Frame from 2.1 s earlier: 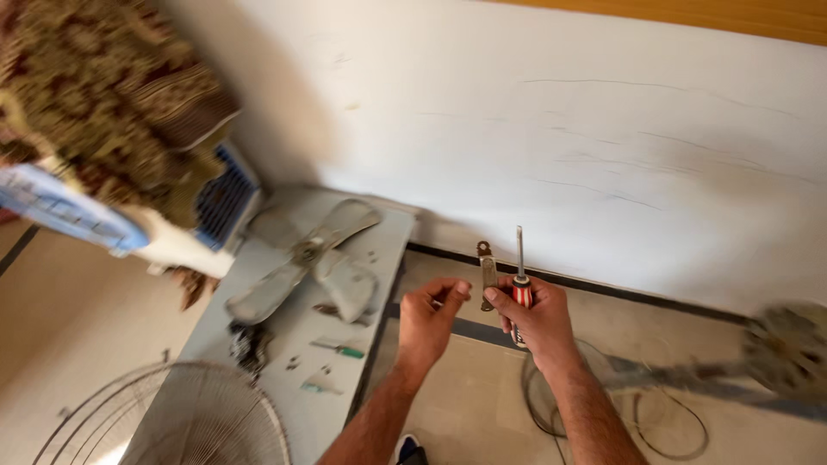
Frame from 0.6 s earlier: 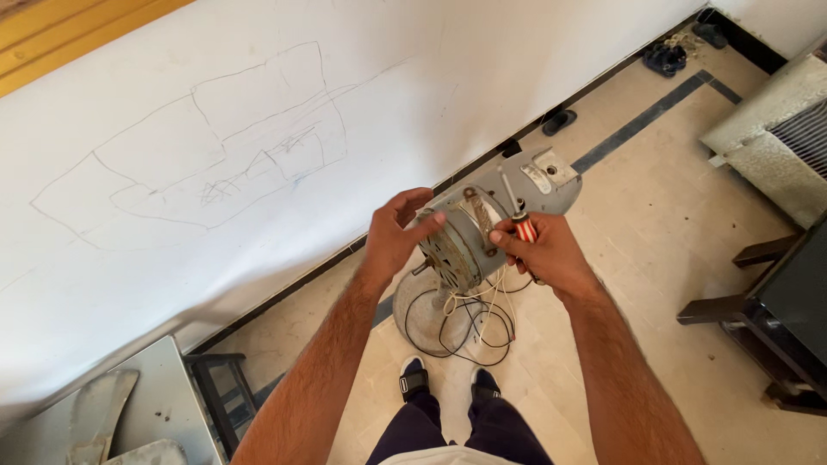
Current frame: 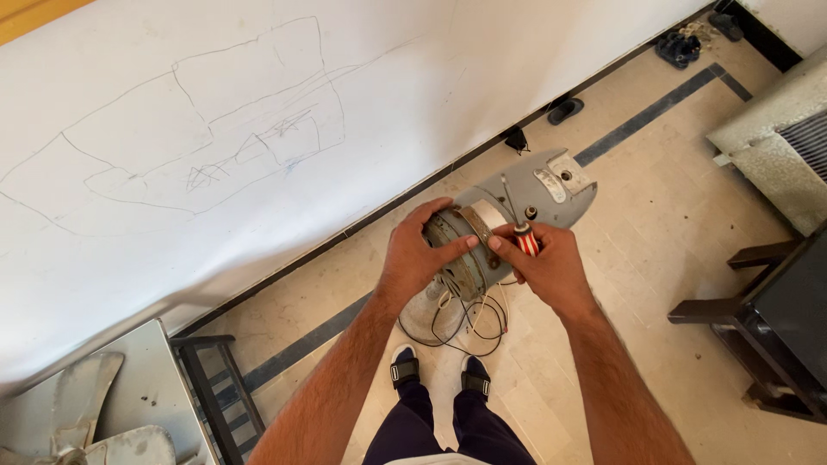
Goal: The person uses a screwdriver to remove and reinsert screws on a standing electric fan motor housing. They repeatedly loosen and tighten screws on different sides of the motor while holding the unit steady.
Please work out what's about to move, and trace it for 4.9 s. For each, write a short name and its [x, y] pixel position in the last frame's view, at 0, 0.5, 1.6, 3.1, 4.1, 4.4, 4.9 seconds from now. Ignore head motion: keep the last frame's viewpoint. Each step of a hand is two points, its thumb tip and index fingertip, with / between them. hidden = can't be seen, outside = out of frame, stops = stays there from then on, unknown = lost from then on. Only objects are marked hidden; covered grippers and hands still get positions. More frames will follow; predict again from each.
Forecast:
red-handled screwdriver: [522, 231] [525, 230] [522, 234] [517, 233] [535, 221] [554, 207] [555, 235]
gray fan motor housing: [509, 217] [504, 208] [508, 225] [502, 226] [493, 203] [481, 213] [478, 203]
left hand: [477, 243]/[449, 202] [473, 238]/[447, 201] [465, 238]/[444, 202] [466, 240]/[439, 207] [479, 244]/[437, 211] [495, 263]/[437, 236] [444, 242]/[443, 225]
right hand: [494, 241]/[495, 239] [492, 244]/[495, 240] [494, 253]/[492, 240] [490, 247]/[488, 244] [500, 246]/[508, 226] [529, 211]/[526, 206] [522, 241]/[525, 224]

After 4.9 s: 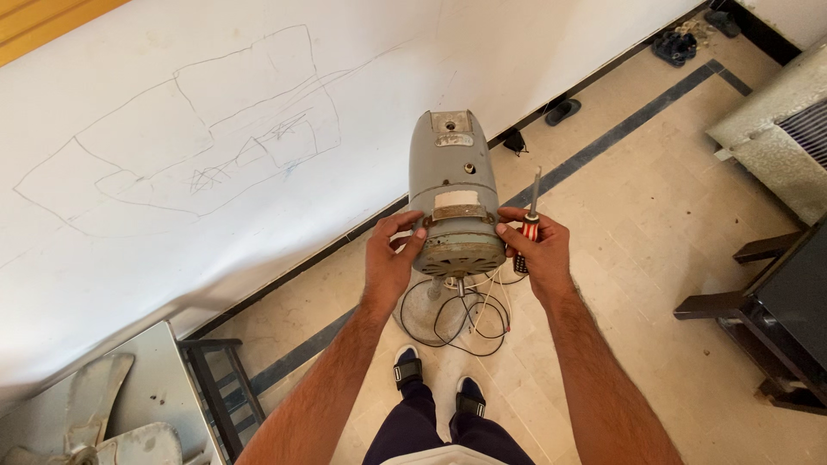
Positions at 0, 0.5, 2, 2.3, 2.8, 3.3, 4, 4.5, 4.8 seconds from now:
red-handled screwdriver: [531, 221] [524, 221] [526, 221] [532, 216] [496, 211] [525, 204] [524, 218] stops
curved metal handle bracket: [460, 212] [456, 213] [457, 212] [458, 213] [446, 197] [464, 210] [464, 215] stops
left hand: [422, 230]/[422, 214] [420, 231]/[421, 217] [418, 229]/[421, 217] [420, 230]/[417, 212] [447, 216]/[446, 214] [450, 208]/[454, 204] [451, 206]/[458, 208] [444, 201]/[451, 197] [417, 229]/[416, 214]
right hand: [499, 228]/[502, 212] [494, 225]/[495, 214] [495, 225]/[495, 216] [497, 221]/[503, 204] [462, 225]/[470, 222] [489, 214]/[490, 204] [490, 228]/[491, 215] stops

